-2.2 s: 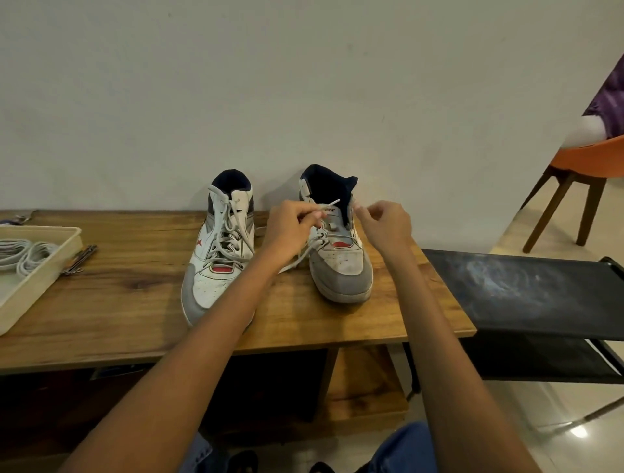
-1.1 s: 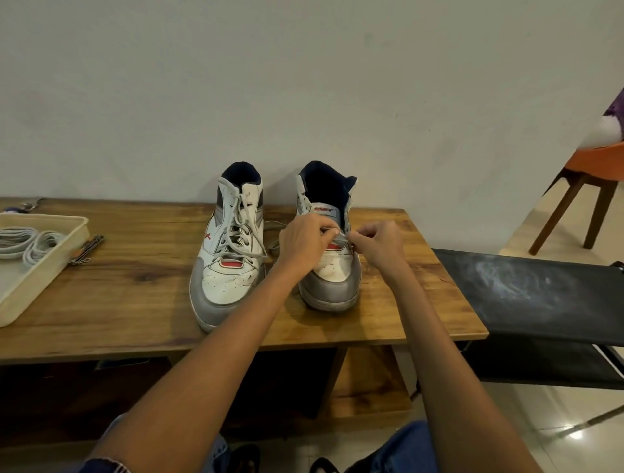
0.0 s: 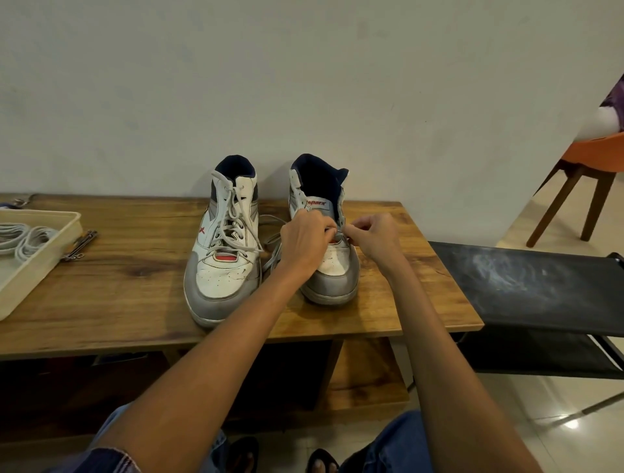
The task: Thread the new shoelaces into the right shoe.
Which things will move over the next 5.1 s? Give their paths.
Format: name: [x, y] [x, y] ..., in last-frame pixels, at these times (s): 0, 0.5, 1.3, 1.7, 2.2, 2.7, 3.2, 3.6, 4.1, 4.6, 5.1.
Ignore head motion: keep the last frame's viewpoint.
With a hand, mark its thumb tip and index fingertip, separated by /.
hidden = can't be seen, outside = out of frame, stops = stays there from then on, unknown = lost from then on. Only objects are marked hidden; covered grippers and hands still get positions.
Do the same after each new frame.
white shoelace: [338, 232] [334, 234] [353, 236] [355, 242] [359, 224] [334, 232] [350, 232] [340, 233] [320, 228] [317, 228] [314, 227]
left hand: [337, 221]/[335, 217] [325, 195]/[321, 186] [308, 208]/[310, 200] [308, 207]/[310, 199] [309, 208]/[313, 196] [305, 235]/[306, 231] [298, 232]/[298, 231] [327, 215]/[308, 229] [310, 223]/[309, 223] stops
right hand: [342, 227]/[341, 234] [346, 234]/[347, 235] [359, 207]/[358, 223] [384, 203]/[398, 195] [393, 197]/[391, 204] [350, 227]/[352, 231] [383, 231]/[386, 224] [366, 213]/[360, 195] [325, 216]/[319, 211] [325, 218]/[317, 217] [326, 223]/[322, 213]

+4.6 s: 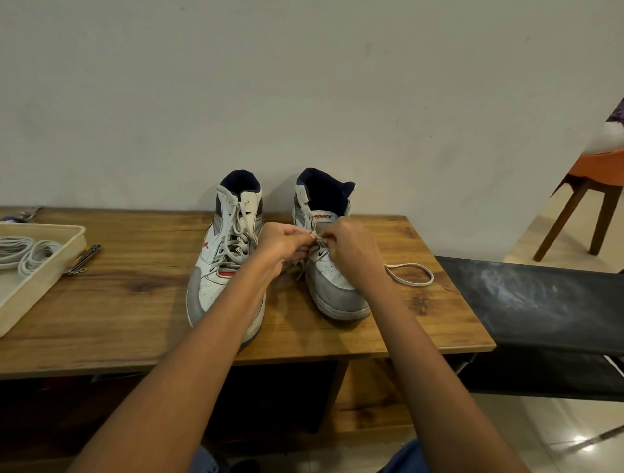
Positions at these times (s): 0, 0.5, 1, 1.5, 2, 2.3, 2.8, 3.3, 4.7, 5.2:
white shoelace: [322, 243] [319, 242] [315, 235] [318, 238] [317, 241] [316, 239] [291, 233] [305, 235] [289, 239] [295, 228]
left hand: [315, 239]/[312, 236] [311, 235]/[313, 234] [284, 205]/[294, 208] [309, 219]/[315, 222] [318, 240]/[304, 228] [304, 225]/[306, 230] [253, 174]/[261, 181] [284, 210]/[284, 213] [304, 178]/[310, 188] [303, 176]/[326, 162]
right hand: [330, 233]/[322, 232] [331, 238]/[327, 229] [350, 240]/[340, 218] [355, 241]/[342, 217] [354, 239]/[343, 217] [354, 239]/[344, 217] [355, 238]/[346, 219] [354, 236]/[347, 219] [354, 217]/[347, 207] [301, 211]/[322, 174]

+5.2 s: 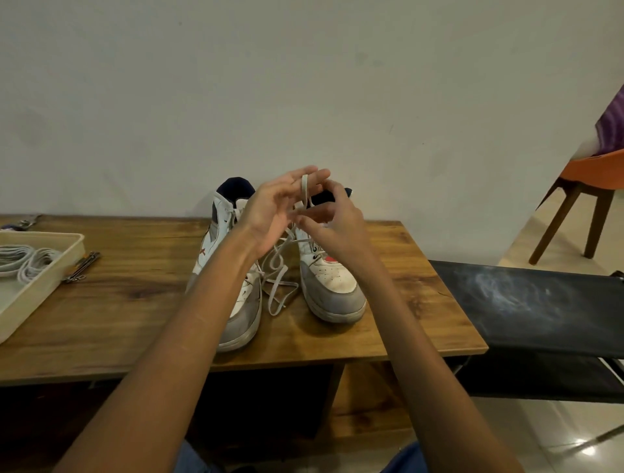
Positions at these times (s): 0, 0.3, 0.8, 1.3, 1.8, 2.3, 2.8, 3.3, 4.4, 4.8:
white shoelace: [291, 234] [305, 221] [324, 189] [328, 212] [361, 263] [317, 246] [315, 247] [297, 257] [310, 264] [296, 257]
left hand: [297, 185]/[320, 170] [294, 190]/[310, 176] [278, 190]/[284, 195] [287, 199]/[294, 216] [363, 200]/[364, 194] [316, 200]/[325, 205] [316, 210]/[320, 209] [272, 155]/[279, 151] [324, 208]/[331, 211] [335, 205]/[336, 204]
right hand: [296, 218]/[316, 182] [318, 205]/[325, 176] [448, 179]/[447, 176] [473, 213]/[471, 213] [362, 169]/[356, 188] [332, 202]/[335, 201] [328, 208]/[331, 206] [343, 226]/[345, 241] [338, 239]/[337, 236] [331, 229]/[324, 199]

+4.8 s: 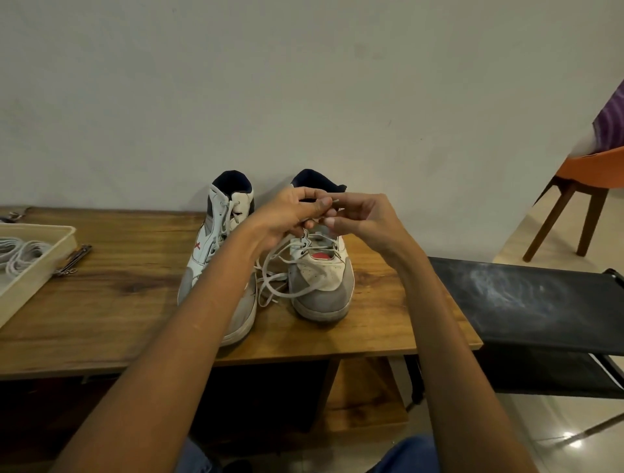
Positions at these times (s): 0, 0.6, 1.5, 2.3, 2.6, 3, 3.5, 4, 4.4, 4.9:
white shoelace: [293, 252] [300, 247] [299, 216] [299, 246] [321, 244] [331, 245] stops
left hand: [332, 199]/[334, 198] [329, 196]/[337, 214] [296, 160]/[311, 185] [313, 205]/[319, 205] [323, 223]/[325, 217] [334, 230]/[336, 226] [333, 230]/[332, 226] [332, 228]/[333, 225] [332, 230]/[332, 226] [327, 213]/[329, 210]
right hand: [328, 224]/[321, 193] [337, 227]/[328, 218] [411, 167]/[406, 182] [341, 200]/[344, 233] [334, 233]/[334, 249] [338, 236]/[335, 243] [340, 236]/[336, 242] [339, 235]/[335, 240] [340, 234]/[336, 240] [350, 239]/[345, 238]

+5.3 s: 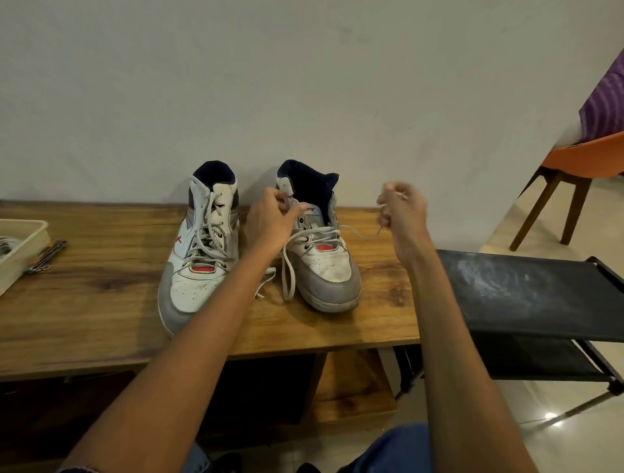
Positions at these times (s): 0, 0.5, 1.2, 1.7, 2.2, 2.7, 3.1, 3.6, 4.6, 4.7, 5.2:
white shoelace: [326, 231] [356, 226] [332, 230] [325, 235] [318, 234] [323, 236] [329, 233] [326, 226] [306, 233] stops
left hand: [303, 200]/[284, 193] [305, 210]/[283, 196] [292, 228]/[293, 225] [296, 212]/[292, 215] [265, 220]/[269, 222] [290, 207]/[294, 203] [337, 213]/[333, 199] [324, 207]/[308, 186] [296, 219]/[293, 218] stops
right hand: [387, 186]/[382, 187] [511, 214]/[493, 213] [385, 206]/[377, 210] [349, 215]/[343, 229] [355, 221]/[347, 230] [390, 233]/[403, 213] [343, 212]/[344, 168] [326, 208]/[320, 201] [312, 216]/[311, 217] [307, 217]/[304, 217] [314, 220]/[312, 213]

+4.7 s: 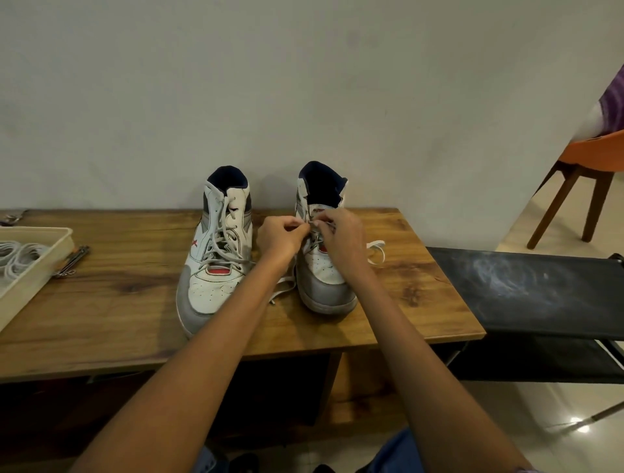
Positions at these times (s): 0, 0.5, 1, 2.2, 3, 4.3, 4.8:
left hand: [308, 222]/[305, 220] [306, 223]/[308, 222] [302, 219]/[307, 221] [313, 219]/[304, 213] [311, 219]/[308, 221] [291, 218]/[295, 217] [306, 231]/[309, 206]
right hand: [318, 219]/[315, 219] [325, 221]/[323, 215] [336, 216]/[330, 209] [352, 208]/[341, 213] stops

